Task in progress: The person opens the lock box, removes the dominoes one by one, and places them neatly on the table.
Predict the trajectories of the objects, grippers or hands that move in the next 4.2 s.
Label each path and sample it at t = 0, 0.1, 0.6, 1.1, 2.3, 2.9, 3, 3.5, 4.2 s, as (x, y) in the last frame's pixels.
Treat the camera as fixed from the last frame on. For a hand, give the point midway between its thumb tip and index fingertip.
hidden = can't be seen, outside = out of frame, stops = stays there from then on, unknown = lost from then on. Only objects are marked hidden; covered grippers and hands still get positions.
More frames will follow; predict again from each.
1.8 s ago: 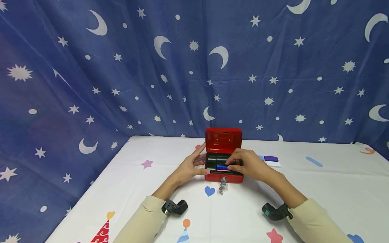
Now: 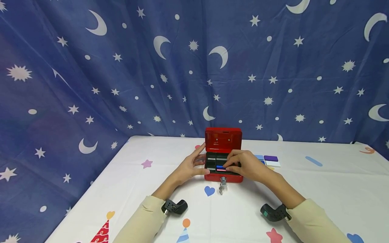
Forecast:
pink domino: (224, 170) (223, 170) (224, 169) (224, 168) (224, 168) (225, 164) (226, 163) stops
right hand: (225, 169) (225, 170) (225, 169) (225, 168) (225, 170) (228, 164) (229, 163) stops

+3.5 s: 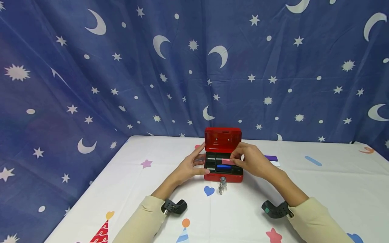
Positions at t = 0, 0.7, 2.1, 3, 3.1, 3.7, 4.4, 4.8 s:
pink domino: (229, 162) (229, 161) (249, 153) (258, 166) (258, 167) (259, 171) stops
right hand: (231, 162) (230, 162) (252, 154) (260, 167) (260, 167) (260, 171) stops

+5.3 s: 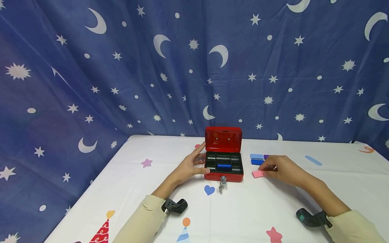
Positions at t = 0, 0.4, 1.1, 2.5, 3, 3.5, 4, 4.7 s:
right hand: (260, 173) (262, 172) (262, 171) (261, 170) (261, 170) (256, 163) (232, 159) (224, 165)

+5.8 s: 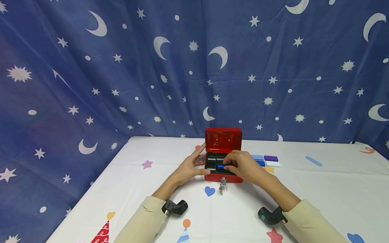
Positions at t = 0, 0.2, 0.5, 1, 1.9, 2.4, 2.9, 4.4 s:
right hand: (224, 168) (224, 168) (223, 169) (224, 169) (224, 170) (223, 170) (223, 170) (229, 161)

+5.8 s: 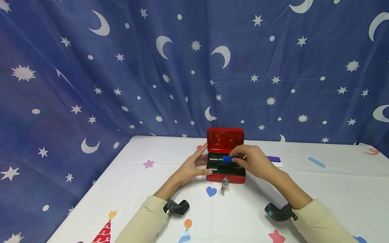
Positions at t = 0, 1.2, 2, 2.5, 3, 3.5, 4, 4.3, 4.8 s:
dark blue domino: (230, 159) (259, 159) (275, 164) (279, 169) (280, 172) stops
right hand: (231, 160) (260, 159) (277, 165) (281, 170) (281, 172) (279, 174) stops

